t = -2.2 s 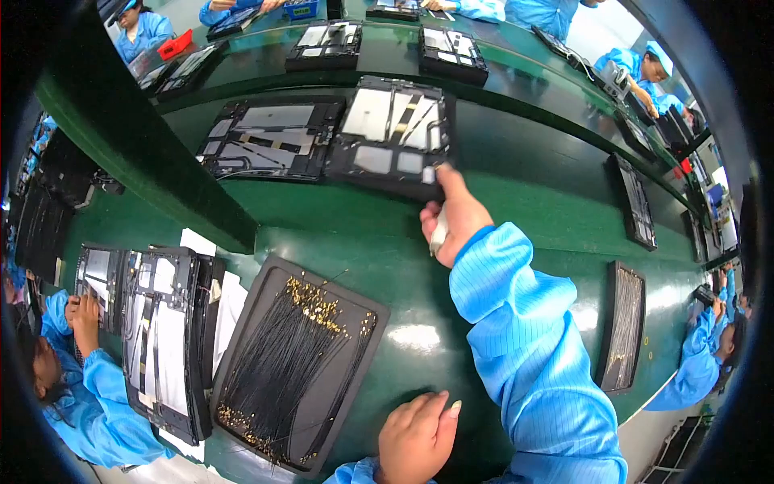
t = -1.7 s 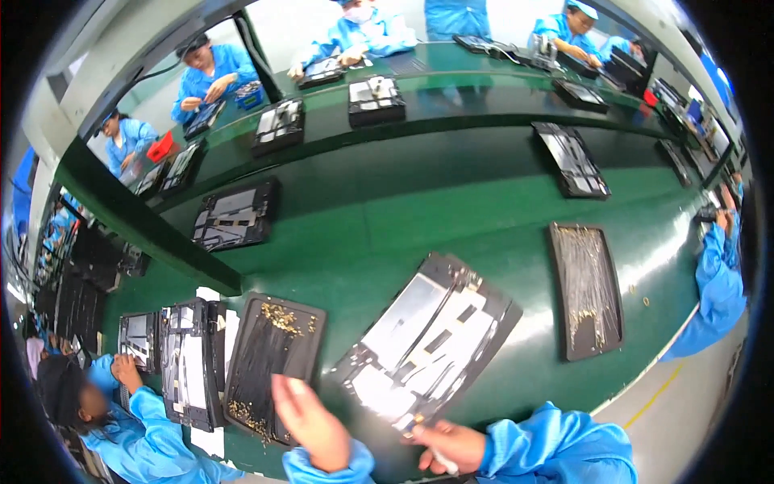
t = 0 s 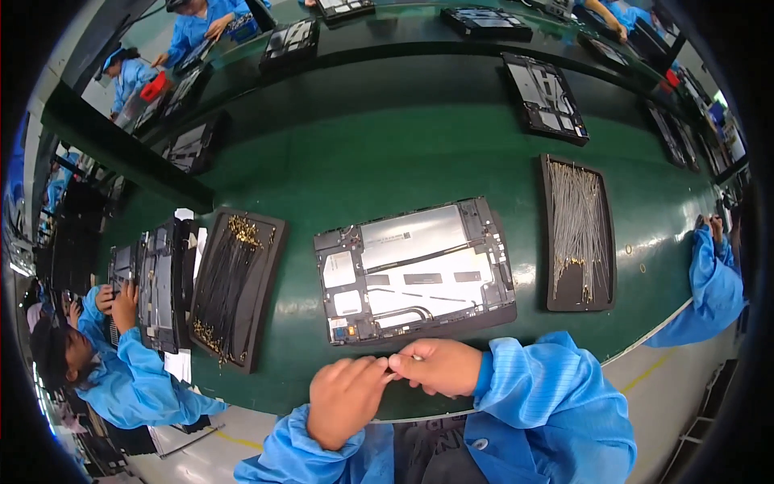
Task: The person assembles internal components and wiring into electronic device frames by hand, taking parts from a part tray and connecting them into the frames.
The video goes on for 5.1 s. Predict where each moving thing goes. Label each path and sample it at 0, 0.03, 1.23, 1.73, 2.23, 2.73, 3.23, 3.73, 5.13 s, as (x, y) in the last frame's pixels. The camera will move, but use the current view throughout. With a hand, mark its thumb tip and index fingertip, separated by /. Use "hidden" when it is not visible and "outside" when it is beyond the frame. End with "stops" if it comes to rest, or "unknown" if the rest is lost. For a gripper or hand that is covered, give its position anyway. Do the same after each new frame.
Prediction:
small white hand tool: (417, 361) (419, 361) (406, 323) (407, 315) (409, 308) (374, 296) (472, 284) (548, 270) (487, 302)
thin black cable with gold ends: (389, 371) (390, 372) (314, 353) (312, 349) (332, 346) (377, 342) hidden hidden hidden
thin gray cable with gold ends: hidden hidden hidden hidden hidden hidden hidden (544, 251) (440, 317)
left hand: (386, 377)/(383, 364) (387, 376)/(385, 364) (385, 346)/(383, 335) (374, 353)/(373, 346) (316, 345)/(321, 344) (372, 359)/(377, 354) (345, 350)/(354, 352) (354, 351)/(361, 352) (439, 328)/(438, 320)
right hand: (389, 359)/(394, 372) (391, 358)/(396, 372) (415, 312)/(416, 294) (369, 331)/(376, 321) (416, 267)/(406, 264) (367, 306)/(364, 292) (552, 231)/(548, 230) (542, 269)/(542, 265) (495, 290)/(494, 271)

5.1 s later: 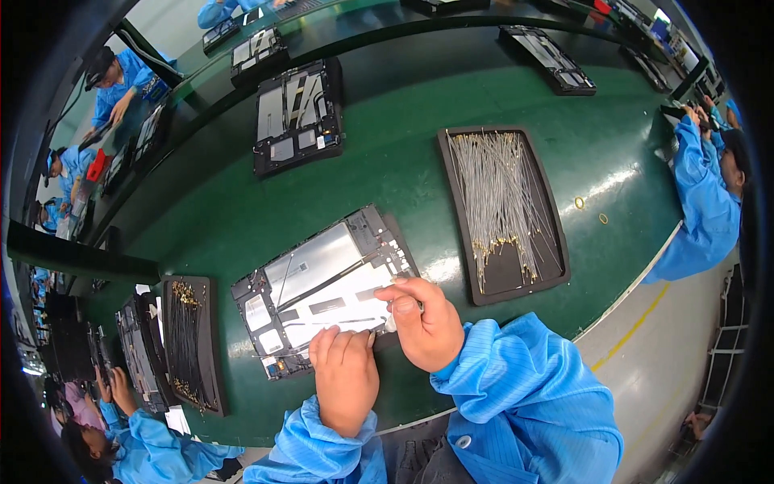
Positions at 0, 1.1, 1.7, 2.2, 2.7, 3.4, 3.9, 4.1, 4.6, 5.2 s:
tablet frame on black foam pad: (324, 292) (328, 305) (155, 224) (110, 236) stops
tablet frame on black foam pad: (298, 116) (298, 116) (298, 116) (298, 116) (239, 206) (334, 291) stops
small white hand tool: (392, 319) (472, 343) (237, 247) (299, 184) (320, 296) (409, 413) (396, 386) (398, 391) (404, 402) (337, 347)
thin black cable with gold ends: hidden hidden hidden hidden hidden hidden (189, 340) (221, 378) (346, 390) (282, 399)
left hand: (368, 345)/(365, 337) (254, 350)/(259, 344) (278, 326)/(268, 318) (276, 331)/(268, 323) (247, 333)/(258, 319) (199, 339)/(196, 340) (197, 353)/(190, 351) (221, 385)/(208, 382) (340, 396)/(332, 390) (335, 368)/(329, 362)
right hand: (396, 306)/(396, 283) (412, 304)/(433, 302) (194, 201)/(218, 210) (284, 144)/(285, 163) (304, 234)/(300, 259) (370, 410)/(368, 403) (342, 362)/(347, 361) (287, 372)/(296, 358) (348, 386)/(355, 394) (336, 332)/(334, 314)

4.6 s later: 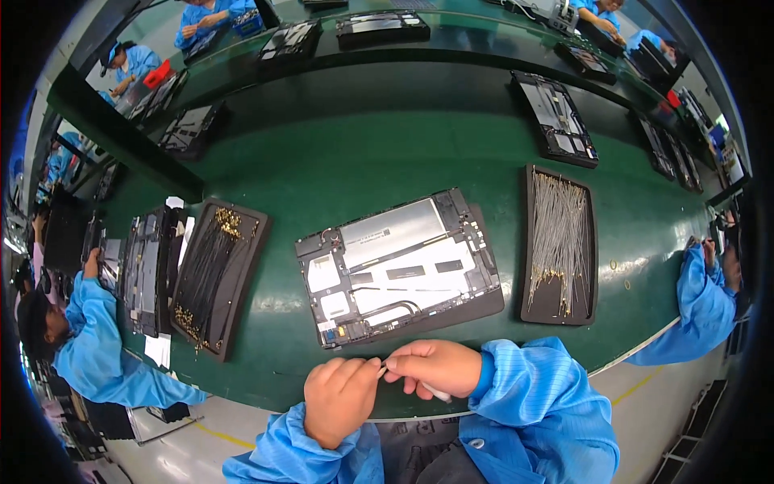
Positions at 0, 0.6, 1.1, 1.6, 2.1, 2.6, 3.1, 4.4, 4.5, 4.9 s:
small white hand tool: (435, 391) (402, 318) (395, 312) (389, 307) (392, 311) hidden hidden (483, 319) (478, 309) (467, 301)
thin black cable with gold ends: (382, 367) (309, 361) (308, 359) (326, 350) (361, 354) hidden hidden hidden hidden hidden
thin gray cable with gold ends: hidden hidden hidden hidden hidden hidden (557, 250) (432, 315) stops
left hand: (373, 372)/(372, 363) (376, 343)/(373, 335) (373, 346)/(371, 335) (322, 349)/(334, 353) (370, 379)/(373, 373) (347, 361)/(353, 353) (331, 348)/(348, 348) (429, 329)/(428, 320) stops
right hand: (389, 363)/(384, 375) (410, 303)/(406, 288) (375, 316)/(382, 321) (395, 259)/(390, 266) (392, 266)/(386, 268) (345, 308)/(351, 307) (555, 270)/(557, 264) (493, 285)/(486, 271) (498, 281)/(491, 262) (483, 286)/(479, 268)

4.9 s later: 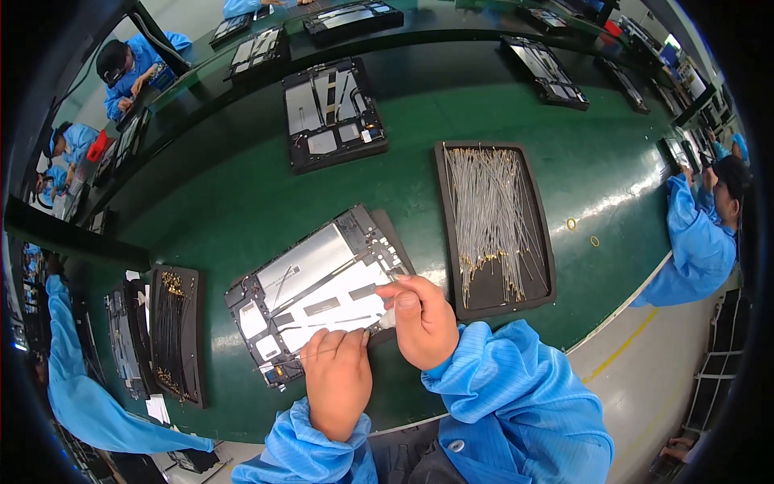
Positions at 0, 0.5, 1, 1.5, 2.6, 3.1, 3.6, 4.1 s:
tablet frame on black foam pad: (317, 294) (317, 294) (322, 305) (190, 209) (103, 220) stops
tablet frame on black foam pad: (333, 114) (333, 114) (333, 114) (333, 114) (270, 118) (293, 268) (337, 308) (337, 308)
small white hand tool: (387, 318) (429, 331) (466, 341) (275, 259) (308, 172) (366, 426) (363, 412) (360, 398)
left hand: (365, 346)/(361, 336) (358, 349)/(360, 339) (243, 341)/(244, 334) (243, 323)/(236, 314) (269, 322)/(262, 312) (245, 325)/(255, 303) (189, 320)/(186, 320) (197, 347)/(195, 340)
right hand: (399, 300)/(397, 279) (345, 335)/(349, 322) (401, 302)/(426, 302) (237, 198)/(250, 226) (295, 127)/(299, 148) (328, 405)/(331, 396) (337, 425)/(332, 404) (322, 381)/(318, 367)

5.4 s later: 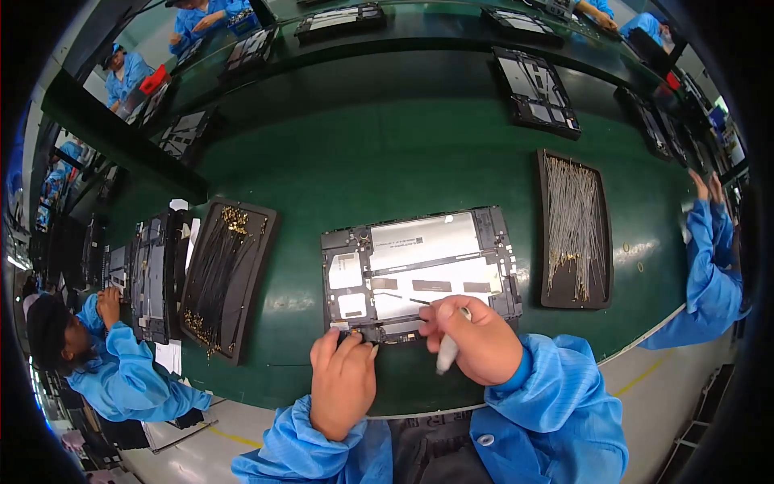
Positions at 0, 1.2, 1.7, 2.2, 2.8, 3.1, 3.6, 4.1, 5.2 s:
small white hand tool: (449, 348) (411, 331) (418, 329) (418, 327) (419, 329) (416, 327) (416, 322) (424, 306) hidden
thin black cable with gold ends: (305, 364) (311, 354) (314, 355) (313, 354) (317, 353) (311, 353) (325, 351) (340, 335) (374, 357)
left hand: (372, 356)/(369, 347) (384, 350)/(382, 343) (387, 349)/(384, 343) (385, 350)/(384, 342) (389, 351)/(387, 343) (386, 350)/(385, 343) (380, 354)/(380, 351) (331, 341)/(332, 332) (376, 382)/(380, 374)
right hand: (435, 314)/(424, 319) (420, 317)/(421, 302) (432, 312)/(427, 304) (436, 311)/(429, 299) (437, 312)/(430, 302) (430, 305)/(418, 309) (418, 296)/(416, 293) (435, 268)/(421, 268) (369, 324)/(363, 305)

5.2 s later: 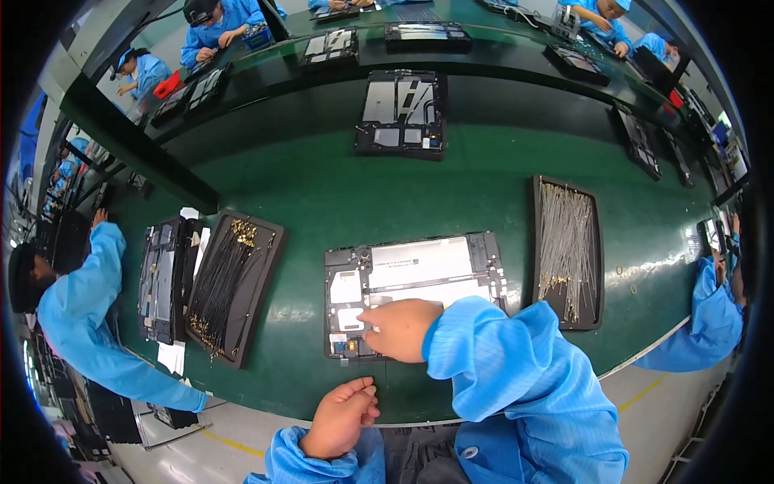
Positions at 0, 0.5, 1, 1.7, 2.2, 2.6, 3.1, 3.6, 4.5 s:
tablet frame on black foam pad: (415, 292) (415, 292) (415, 292) (415, 292) (415, 292) (415, 292) (415, 292) (419, 274) (455, 118)
tablet frame on black foam pad: (402, 114) (402, 114) (402, 114) (402, 114) (402, 114) (402, 114) (402, 114) (402, 114) (292, 117)
small white hand tool: hidden hidden hidden (490, 409) (487, 346) (477, 332) (498, 343) (518, 353) (470, 280)
thin gray cable with gold ends: hidden hidden (576, 276) (466, 414) (438, 347) (438, 344) hidden hidden hidden
left hand: (371, 390)/(376, 384) (351, 364)/(360, 365) (351, 359)/(361, 364) (455, 415)/(462, 399) (431, 357)/(435, 346) (431, 357)/(437, 347) (413, 351)/(419, 335) (292, 240)/(302, 242) (266, 160)/(261, 149)
right hand: (368, 336)/(364, 317) (363, 314)/(365, 312) (580, 312)/(579, 310) (480, 418)/(461, 388) (497, 315)/(497, 293) (488, 321)/(490, 305) (453, 320)/(453, 309) (496, 300)/(487, 327) (444, 269)/(449, 270)

